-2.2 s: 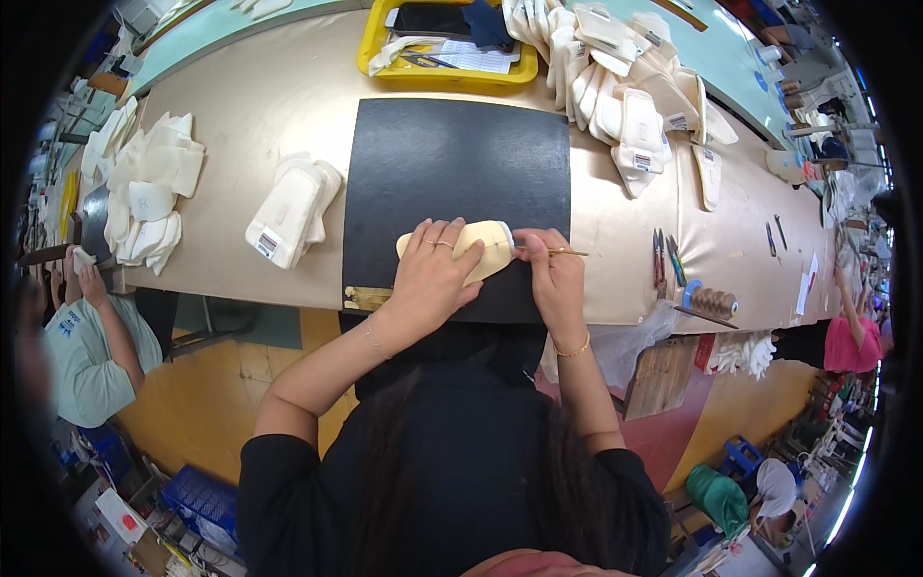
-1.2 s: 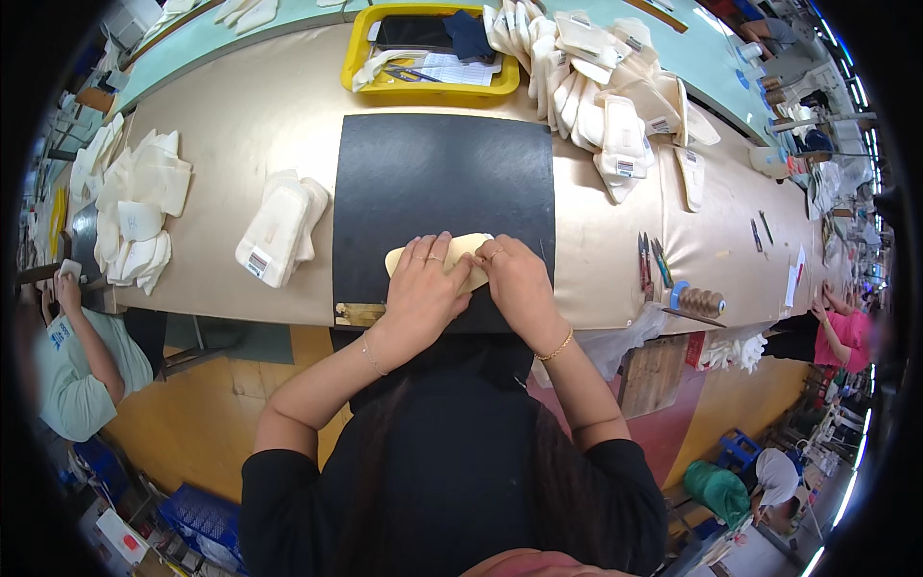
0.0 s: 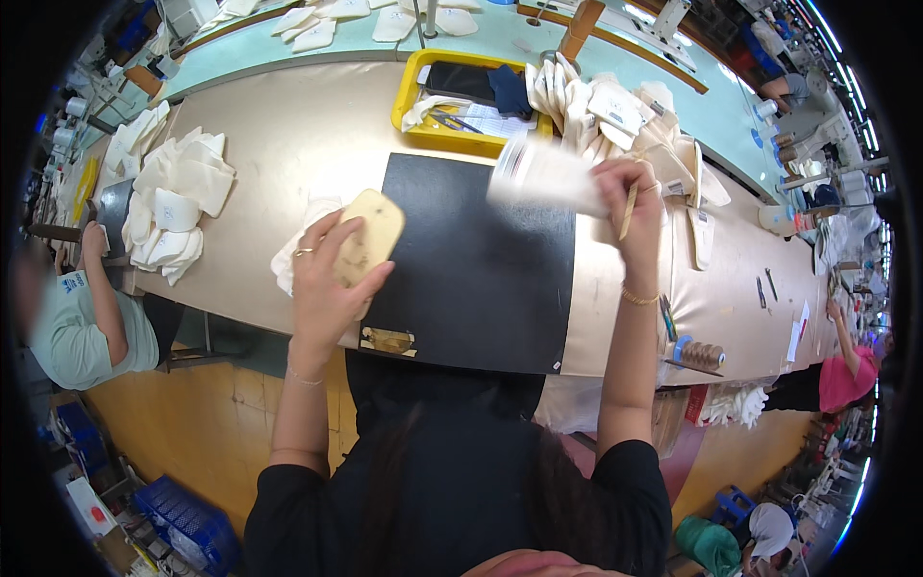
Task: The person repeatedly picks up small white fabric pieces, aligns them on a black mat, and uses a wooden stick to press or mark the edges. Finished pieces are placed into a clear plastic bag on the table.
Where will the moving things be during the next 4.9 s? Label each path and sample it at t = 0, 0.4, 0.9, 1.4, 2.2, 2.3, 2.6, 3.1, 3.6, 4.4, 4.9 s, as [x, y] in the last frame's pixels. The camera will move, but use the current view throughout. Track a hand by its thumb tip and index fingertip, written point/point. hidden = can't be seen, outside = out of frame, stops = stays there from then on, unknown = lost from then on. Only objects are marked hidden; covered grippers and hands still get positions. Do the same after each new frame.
pale yellow marking template: [366, 238] [461, 300] [479, 289] [478, 286] [477, 285] [476, 287] [477, 286] [295, 226] [294, 228] [422, 276] [454, 285]
thin wooden stick: [629, 209] [529, 277] [552, 298] [550, 287] [528, 271] [529, 269] [534, 273] [591, 488] hidden hidden hidden
white fabric piece: [551, 177] [493, 283] [508, 276] [510, 274] [506, 269] [490, 267] [433, 261] [326, 252] [315, 258] stops
white fabric piece: hidden hidden hidden hidden hidden hidden hidden hidden hidden [683, 212] [493, 272]
left hand: [384, 269]/[358, 223] [464, 329]/[466, 286] [486, 318]/[492, 280] [485, 318]/[492, 281] [489, 317]/[495, 280] [490, 318]/[495, 280] [492, 318]/[495, 281] [324, 251]/[291, 211] [302, 249]/[286, 210] [420, 311]/[427, 255] [455, 314]/[455, 266]
right hand: [589, 181]/[597, 174] [512, 274]/[520, 265] [539, 281]/[534, 276] [533, 268]/[530, 271] [511, 272]/[521, 275] [511, 274]/[519, 276] [514, 268]/[524, 275] [522, 492]/[522, 513] [690, 258]/[710, 243] [671, 246]/[685, 227] [522, 302]/[512, 266]

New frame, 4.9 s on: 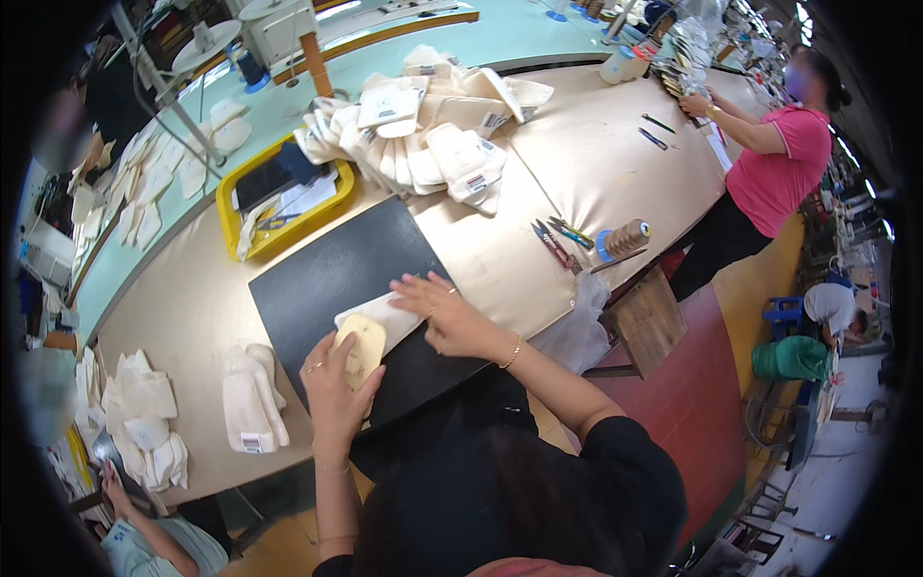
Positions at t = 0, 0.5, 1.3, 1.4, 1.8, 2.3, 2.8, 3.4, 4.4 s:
pale yellow marking template: [359, 351] [386, 332] [398, 329] [397, 327] [391, 328] [388, 318] [393, 295] [397, 295] [387, 320]
thin wooden stick: hidden [461, 306] [471, 296] [453, 293] [429, 296] hidden hidden hidden [500, 248]
white fabric piece: [385, 316] [411, 313] [418, 306] [416, 303] hidden hidden hidden hidden hidden
left hand: [378, 371]/[349, 336] [401, 356]/[387, 321] [416, 352]/[403, 315] [415, 351]/[403, 313] [415, 351]/[404, 312] [431, 332]/[418, 308] [437, 299]/[423, 286] [439, 296]/[428, 286] [433, 337]/[409, 297]
right hand: [428, 321]/[394, 301] [452, 301]/[433, 288] [443, 286]/[434, 284] [425, 293]/[428, 299] [408, 305]/[418, 304] [423, 292]/[437, 289] [413, 275]/[427, 265] [419, 275]/[433, 268] [452, 243]/[460, 259]

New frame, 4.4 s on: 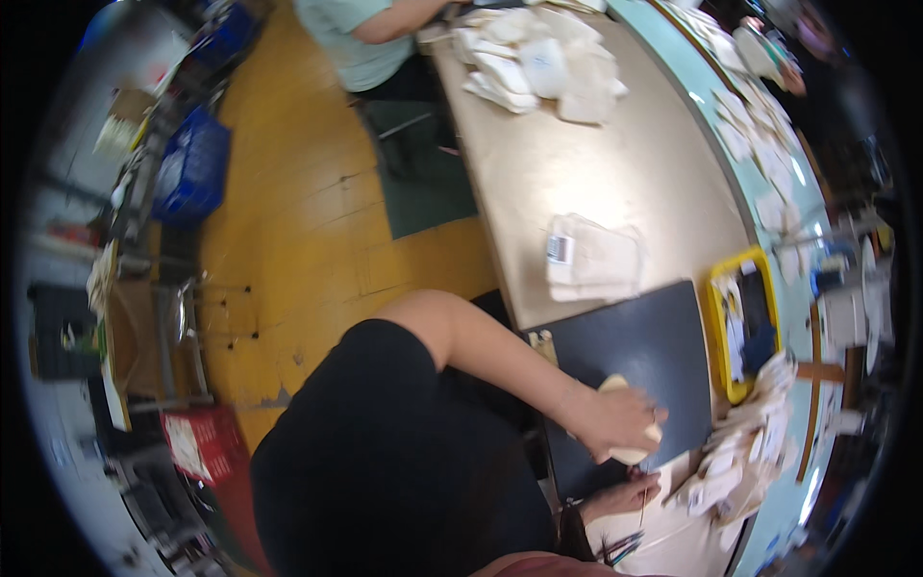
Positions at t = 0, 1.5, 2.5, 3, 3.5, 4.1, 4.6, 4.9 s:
pale yellow marking template: [630, 421] [630, 382] stops
thin wooden stick: [642, 511] [632, 452] [635, 451] [625, 455] [557, 517] [500, 514] hidden hidden
stack of white fabric pieces: [593, 260] [593, 260] [604, 310] [591, 295] [648, 415] [577, 531] [566, 550] [574, 542]
clear plastic bag: [535, 543] [535, 543] [535, 543] [535, 543] [535, 543] [531, 522] [523, 498] [531, 507]
left hand: [600, 455]/[642, 444] [635, 352]/[668, 281] [592, 337]/[610, 272] [587, 317]/[591, 261] [610, 427]/[661, 377] [556, 532]/[594, 516] [564, 554]/[589, 526] [580, 551]/[595, 516]
right hand: [659, 473]/[641, 473] [650, 430]/[662, 426] [649, 430]/[653, 425] [641, 435]/[646, 428] [585, 508]/[594, 514] [512, 507]/[522, 539] [492, 506]/[485, 530] [502, 519]/[509, 552]

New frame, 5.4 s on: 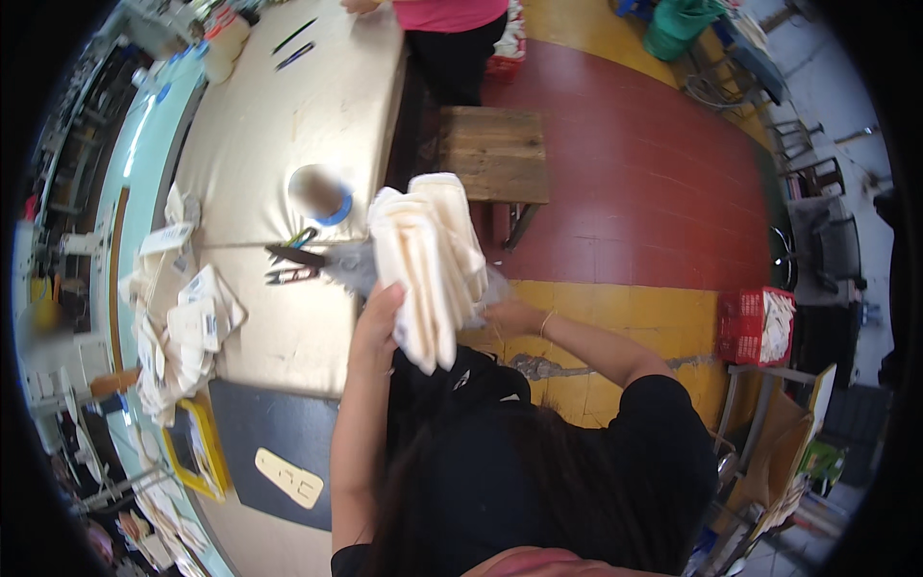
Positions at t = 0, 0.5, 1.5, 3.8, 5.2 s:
thin wooden stick: hidden [502, 316] hidden [468, 345] [461, 337]
stack of white fabric pieces: [430, 267] [447, 334] [439, 295] stops
clear plastic bag: [483, 293] [401, 279] [418, 292] [440, 277] [444, 277]
left hand: [401, 287]/[415, 263] [450, 328]/[450, 317] [484, 354]/[476, 330] unknown
right hand: [487, 337]/[480, 320] [494, 325]/[495, 307] [496, 336]/[495, 312] [464, 355]/[454, 327] [458, 347]/[443, 321]

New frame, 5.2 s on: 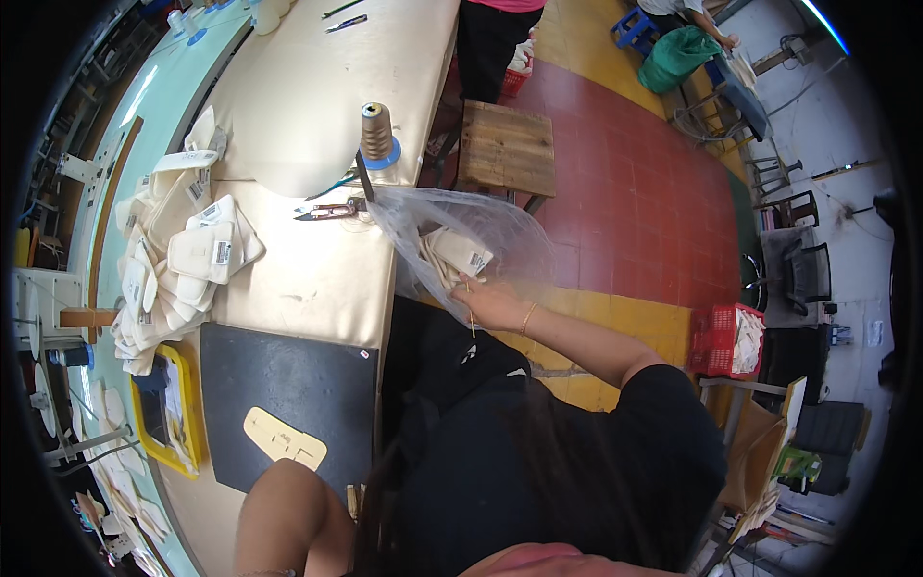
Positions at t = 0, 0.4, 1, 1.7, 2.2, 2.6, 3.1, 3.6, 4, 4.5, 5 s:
pale yellow marking template: [284, 439] [284, 439] [284, 439] [289, 409] [290, 415] [293, 434] [320, 437] [327, 413] [326, 411] [327, 416] [331, 424]
thin wooden stick: [470, 310] [475, 300] [347, 266] [291, 296] [264, 311] [283, 300] [318, 367] [342, 366] [316, 361] [302, 379] [292, 361]
clear plastic bag: [461, 248] [464, 245] [352, 383] stops
white fabric piece: hidden hidden [119, 305] [133, 280] [222, 374] [255, 366] [300, 448] [296, 418] [297, 409] hidden hidden
white fabric piece: hidden hidden hidden hidden [225, 366] [252, 370] stops
right hand: [468, 320]/[453, 294] [472, 302]/[458, 274] [310, 255]/[284, 235] [168, 268]/[144, 268] [233, 329]/[219, 304] [257, 317]/[259, 305] [302, 381]/[282, 371] [318, 374]/[307, 374] [298, 386]/[303, 380] [307, 405]/[312, 394] [319, 418]/[311, 410]

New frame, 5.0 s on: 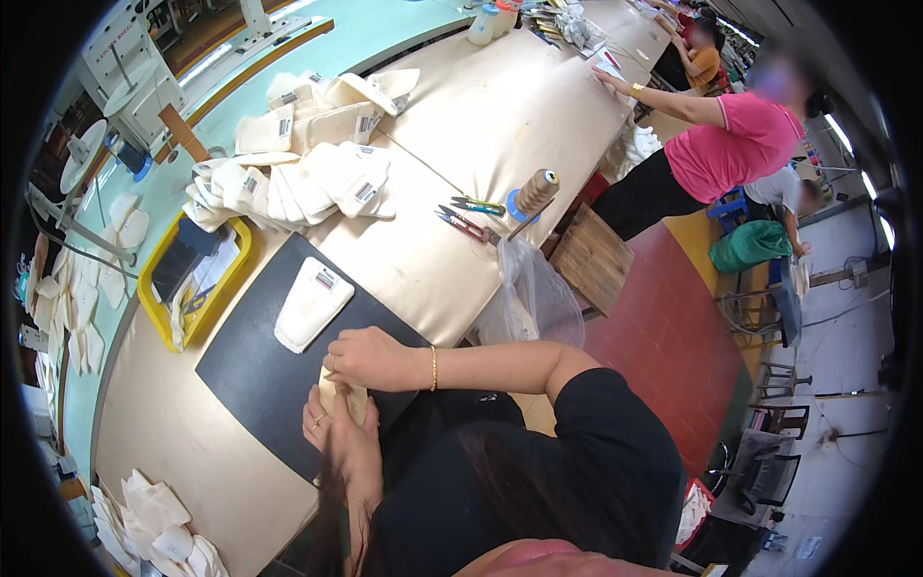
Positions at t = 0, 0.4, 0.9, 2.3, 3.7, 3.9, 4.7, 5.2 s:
pale yellow marking template: [343, 392] [340, 397] [295, 401] [336, 377] [331, 383] [331, 380] [303, 395] [229, 433]
thin wooden stick: [361, 318] [364, 300] [369, 278] [393, 341] hidden hidden [357, 340] hidden
white fabric piece: hidden hidden [298, 372] [241, 450] stops
white fabric piece: [313, 304] [313, 304] [314, 299] [346, 343] hidden hidden [309, 356] [225, 405]
left hand: [367, 402]/[338, 381] [366, 399]/[335, 382] [321, 412]/[281, 397] [366, 388]/[334, 365] [351, 393]/[326, 369] [352, 391]/[325, 370] [332, 400]/[293, 386] [250, 425]/[219, 423]
right hand: [343, 380]/[340, 369] [336, 378]/[337, 367] [344, 280]/[335, 265] [368, 338]/[357, 337] [334, 370]/[330, 359] [342, 373]/[337, 363] [333, 332]/[323, 325] [345, 200]/[340, 156]

